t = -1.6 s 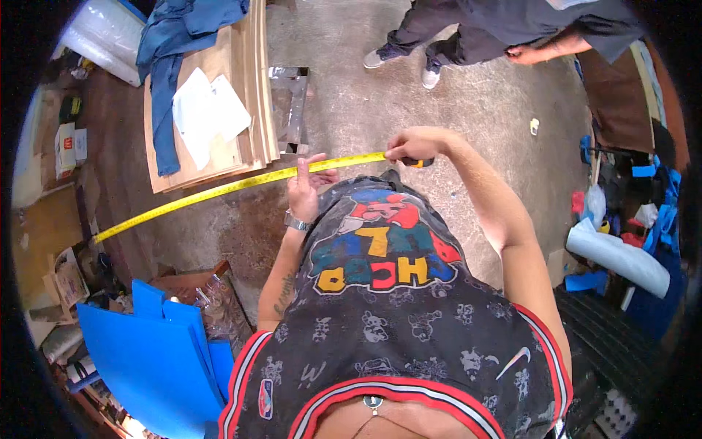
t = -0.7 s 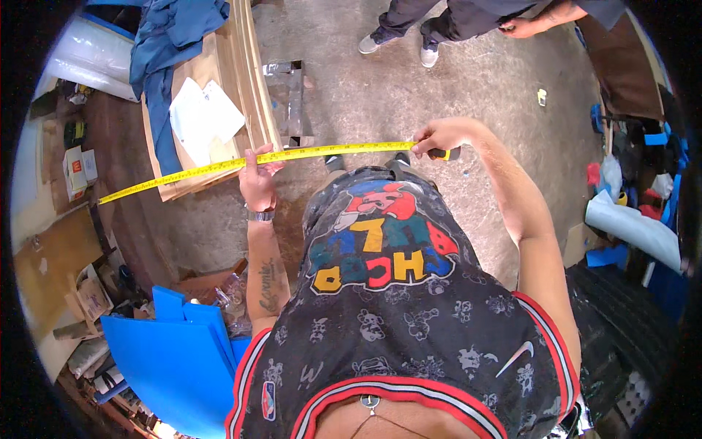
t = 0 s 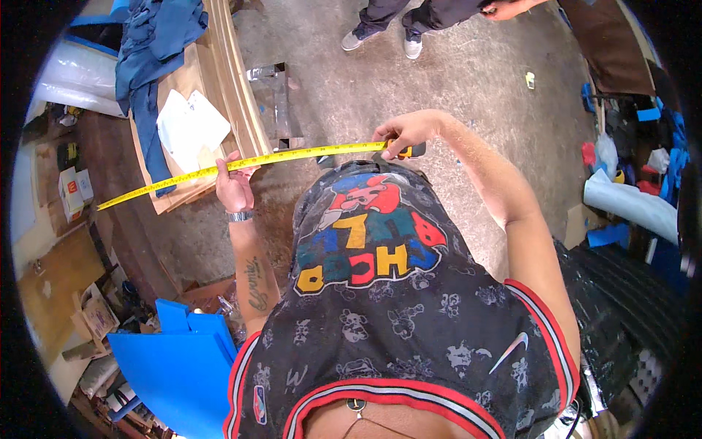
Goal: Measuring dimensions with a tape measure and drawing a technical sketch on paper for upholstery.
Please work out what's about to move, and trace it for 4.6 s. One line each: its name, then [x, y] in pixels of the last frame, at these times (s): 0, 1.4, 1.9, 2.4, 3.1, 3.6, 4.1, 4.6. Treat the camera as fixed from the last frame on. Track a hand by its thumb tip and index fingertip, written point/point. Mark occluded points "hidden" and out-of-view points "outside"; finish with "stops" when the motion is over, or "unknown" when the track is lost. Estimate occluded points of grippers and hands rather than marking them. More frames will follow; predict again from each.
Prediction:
yellow and black tape measure: [408, 149] [378, 158] [396, 150] [421, 134] [353, 128] [326, 144] [316, 173] hidden
left hand: [216, 163]/[237, 154] [232, 158]/[255, 153] [256, 146]/[276, 145] [256, 163]/[278, 160] [278, 145]/[301, 141] [297, 133]/[304, 134] [294, 167]/[309, 152] [294, 210]/[291, 210]
right hand: [386, 159]/[375, 154] [341, 157]/[382, 162] [369, 156]/[388, 161] [419, 150]/[416, 142] [358, 138]/[359, 133] [322, 151]/[328, 151] [308, 171]/[312, 167] [394, 182]/[395, 176]

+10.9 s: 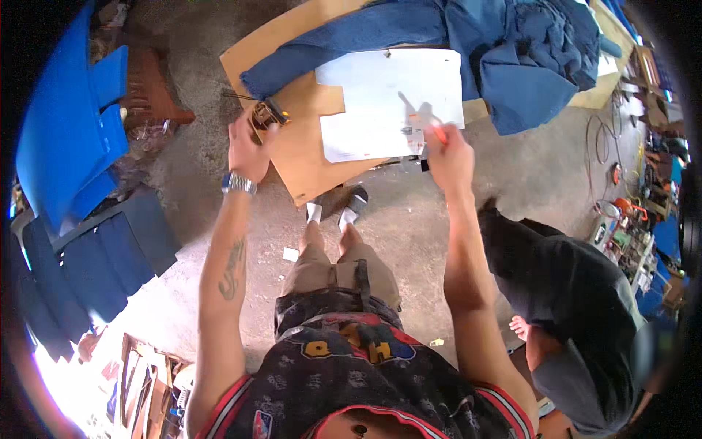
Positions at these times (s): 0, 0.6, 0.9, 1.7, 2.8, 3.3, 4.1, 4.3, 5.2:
red-orange pen: [434, 128] [464, 108] [445, 113] [423, 106] [427, 105] [426, 104] [431, 105] [432, 106] [417, 83]
left hand: [271, 126]/[255, 112] [347, 138]/[351, 118] [341, 135]/[343, 116] [344, 137]/[349, 118] [344, 137]/[348, 117] [344, 136]/[349, 117] [345, 137]/[348, 118] [346, 136]/[350, 117] [276, 132]/[279, 96]
right hand: [442, 127]/[441, 131] [454, 82]/[430, 94] [437, 87]/[416, 100] [399, 89]/[407, 107] [406, 87]/[413, 107] [404, 88]/[411, 106] [414, 86]/[421, 106] [416, 87]/[422, 106] [404, 98]/[420, 89]

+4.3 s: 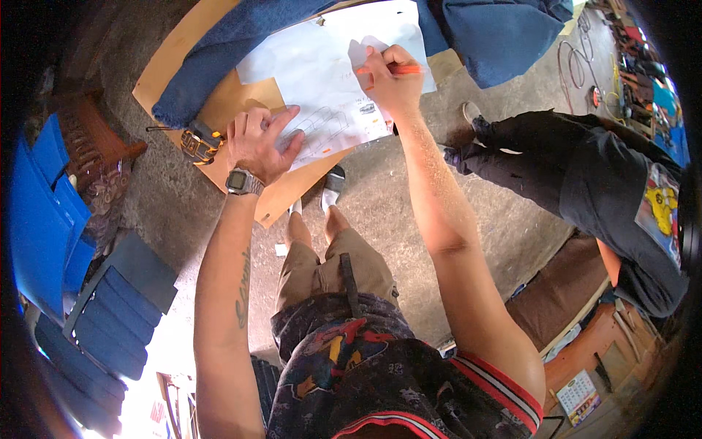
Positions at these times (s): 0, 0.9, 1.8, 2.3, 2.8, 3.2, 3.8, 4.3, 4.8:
yellow and black tape measure: [200, 145] [207, 144] [326, 290] [437, 320] [365, 293] [417, 348] [432, 374] [398, 357] [443, 380]
red-orange pen: [394, 70] [369, 48] [351, 58] stops
left hand: [297, 133]/[296, 109] [218, 152]/[207, 111] [314, 269]/[304, 269] [49, 180]/[58, 196] [166, 110]/[159, 98] [66, 60]/[76, 60] [95, 37]/[101, 29] [220, 183]/[233, 187] unknown
right hand: [369, 52]/[381, 73] [356, 71]/[374, 54] [317, 310]/[312, 269] [418, 284]/[411, 261] [359, 281]/[354, 262] [406, 333]/[398, 323] [421, 356]/[417, 350] [393, 354]/[388, 337] [438, 371]/[432, 365]

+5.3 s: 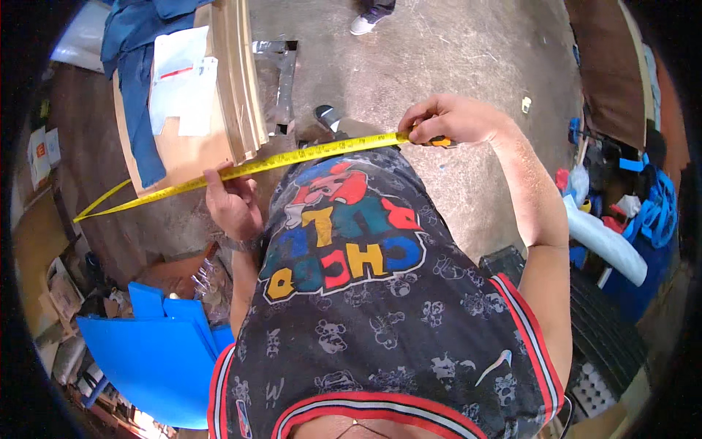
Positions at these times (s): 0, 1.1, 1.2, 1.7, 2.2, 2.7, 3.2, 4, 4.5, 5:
yellow and black tape measure: [431, 138] [444, 119] [442, 119] [437, 112] [289, 168] [342, 107] [350, 84] [281, 154] [215, 157] [206, 134]
left hand: [203, 171]/[230, 164] [156, 197]/[181, 187] [156, 200]/[180, 189] [158, 201]/[182, 187] [210, 211]/[233, 195] [205, 255]/[210, 246] [224, 239]/[225, 231] [230, 210]/[245, 201] [211, 149]/[207, 137] [214, 134]/[195, 117]
right hand: [414, 137]/[405, 137] [434, 121]/[422, 120] [432, 117]/[419, 118] [430, 113]/[417, 113] [267, 180]/[274, 173] [323, 122]/[329, 117] [337, 108]/[320, 87] [274, 173]/[260, 153] [203, 146]/[205, 137] [177, 72]/[188, 63]

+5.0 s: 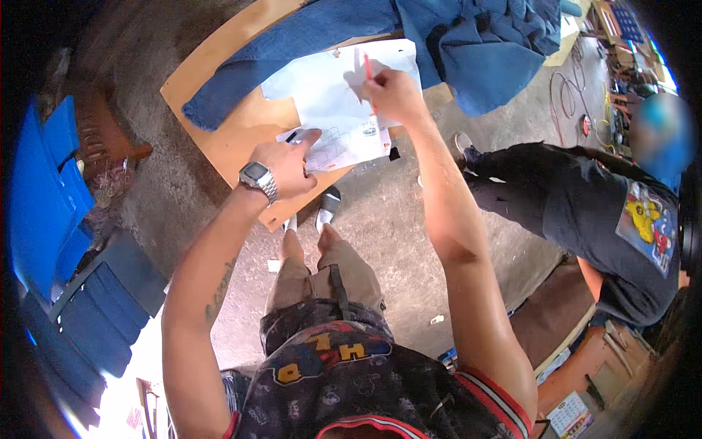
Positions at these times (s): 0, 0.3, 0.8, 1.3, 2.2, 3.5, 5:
red-orange pen: [371, 83] [388, 93] [374, 100] [377, 100] [386, 100] [383, 103] [381, 107]
right hand: [364, 84]/[374, 91] [390, 68]/[372, 85] [346, 87]/[356, 100] [351, 87]/[360, 102] [363, 84]/[373, 99] [356, 91]/[366, 105] [353, 96]/[362, 110]

